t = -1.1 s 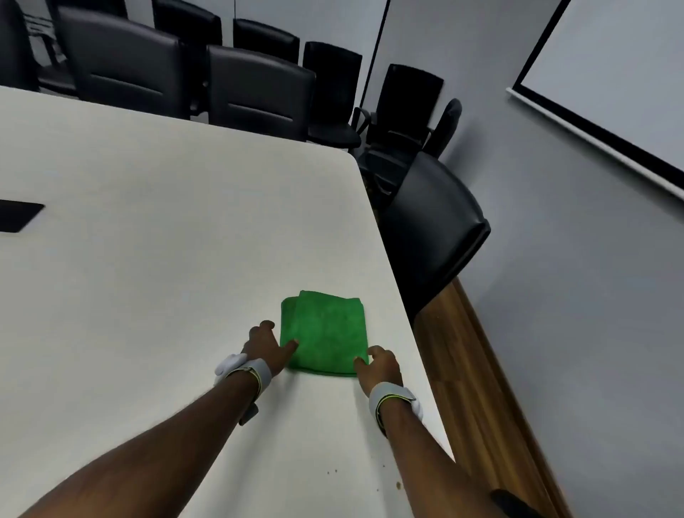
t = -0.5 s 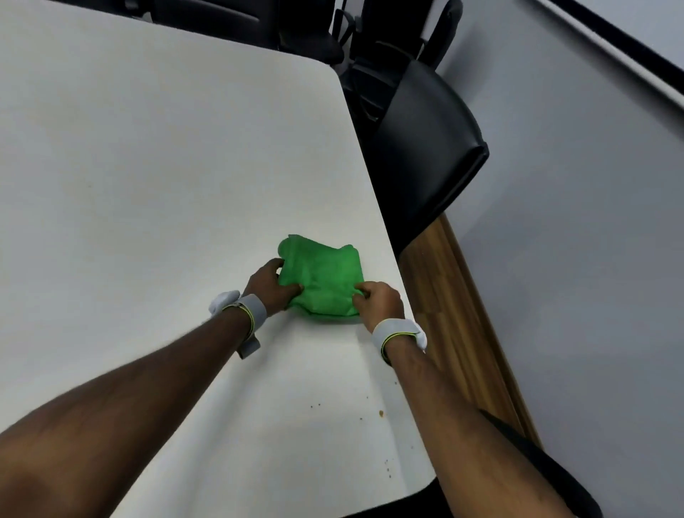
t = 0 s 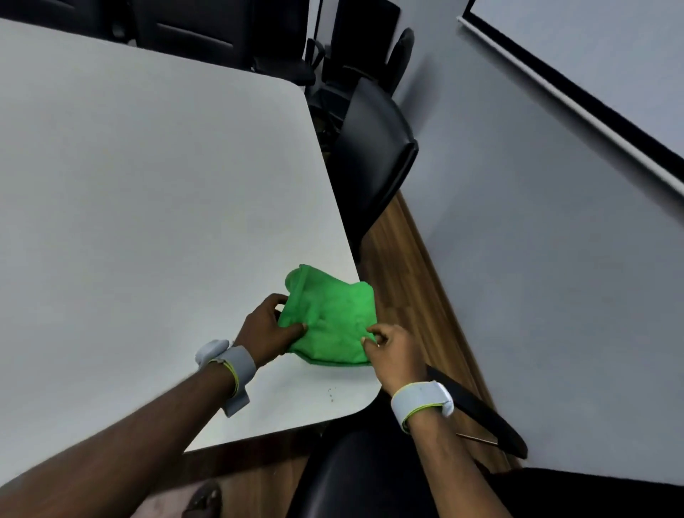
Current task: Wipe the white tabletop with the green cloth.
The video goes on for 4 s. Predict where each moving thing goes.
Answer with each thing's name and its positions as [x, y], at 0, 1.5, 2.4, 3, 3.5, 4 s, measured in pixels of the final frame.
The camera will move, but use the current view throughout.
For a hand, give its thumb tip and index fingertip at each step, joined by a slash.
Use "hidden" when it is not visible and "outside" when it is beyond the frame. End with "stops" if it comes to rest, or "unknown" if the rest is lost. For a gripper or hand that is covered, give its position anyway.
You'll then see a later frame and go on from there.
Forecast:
green cloth: [330, 318] [253, 388] [211, 400] [306, 344] [251, 323] [245, 313]
left hand: [309, 332]/[289, 312] [120, 381]/[75, 361] [111, 383]/[63, 366] stops
right hand: [357, 345]/[367, 337] [239, 386]/[254, 356] [191, 400]/[200, 365] [289, 357]/[299, 333] [245, 326]/[251, 304] [229, 323]/[237, 301]

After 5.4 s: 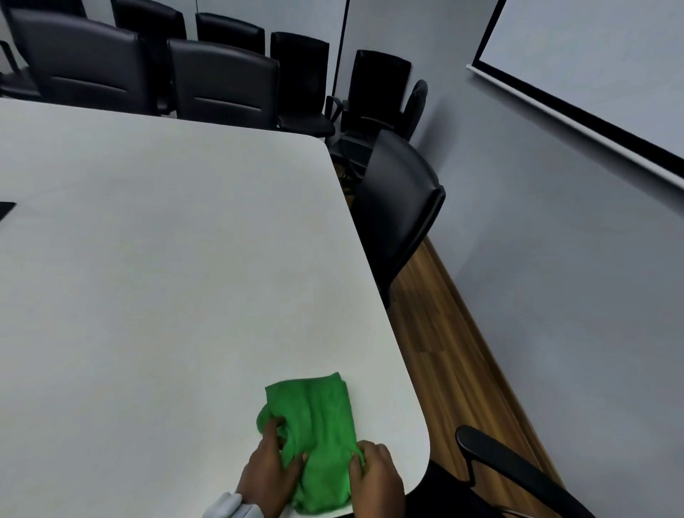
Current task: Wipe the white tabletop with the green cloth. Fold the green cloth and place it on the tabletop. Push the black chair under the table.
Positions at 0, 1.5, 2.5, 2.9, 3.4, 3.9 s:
green cloth: [313, 438] [321, 336] stops
black office chair with armrests: [465, 497] [465, 497] outside outside outside outside
left hand: [307, 451]/[281, 415] outside outside outside unknown
right hand: [342, 471]/[347, 449] outside outside outside outside outside

